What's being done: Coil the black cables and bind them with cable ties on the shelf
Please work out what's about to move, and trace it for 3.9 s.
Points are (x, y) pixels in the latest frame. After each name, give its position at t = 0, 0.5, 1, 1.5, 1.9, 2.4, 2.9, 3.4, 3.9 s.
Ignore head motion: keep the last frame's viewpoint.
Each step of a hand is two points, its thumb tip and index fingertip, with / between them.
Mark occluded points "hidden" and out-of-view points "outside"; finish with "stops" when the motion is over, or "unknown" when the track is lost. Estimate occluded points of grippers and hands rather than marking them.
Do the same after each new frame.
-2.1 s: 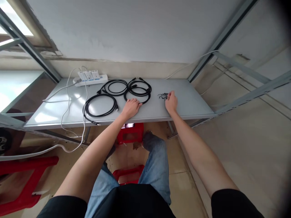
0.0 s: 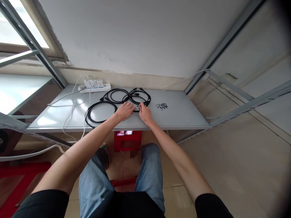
left hand: (134, 112)/(133, 112) (138, 113)/(139, 114) stops
right hand: (141, 107)/(138, 107) (146, 105)/(142, 102) (142, 107)/(137, 105) (144, 105)/(141, 104) (144, 106)/(139, 106) (144, 106)/(140, 107) (143, 106)/(139, 107) (143, 104)/(141, 106) (144, 104)/(141, 104)

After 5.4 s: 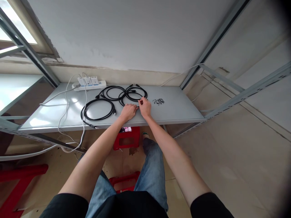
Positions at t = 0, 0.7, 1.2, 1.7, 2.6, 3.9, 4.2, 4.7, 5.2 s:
right hand: (140, 100)/(138, 103) (140, 102)/(139, 102) (140, 103)/(138, 103) (141, 102)/(138, 104) (142, 103)/(138, 104) stops

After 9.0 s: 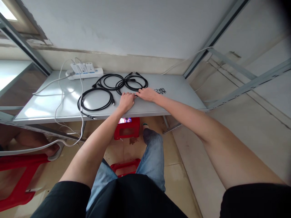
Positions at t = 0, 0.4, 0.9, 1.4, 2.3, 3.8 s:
left hand: (135, 96)/(134, 99) (135, 97)/(134, 99) (135, 96)/(134, 98) (136, 96)/(135, 97) (138, 96)/(140, 97) (139, 96)/(140, 96)

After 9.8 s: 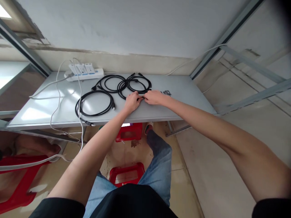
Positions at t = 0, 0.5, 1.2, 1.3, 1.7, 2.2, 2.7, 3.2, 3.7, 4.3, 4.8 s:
right hand: (145, 99)/(146, 101) (145, 98)/(140, 99) (146, 98)/(141, 96) (146, 98)/(141, 96) (145, 100)/(144, 102) (145, 100)/(144, 102) (145, 98)/(144, 99) (140, 100)/(141, 103) (142, 98)/(143, 100) (143, 98)/(143, 98) (144, 98)/(144, 95)

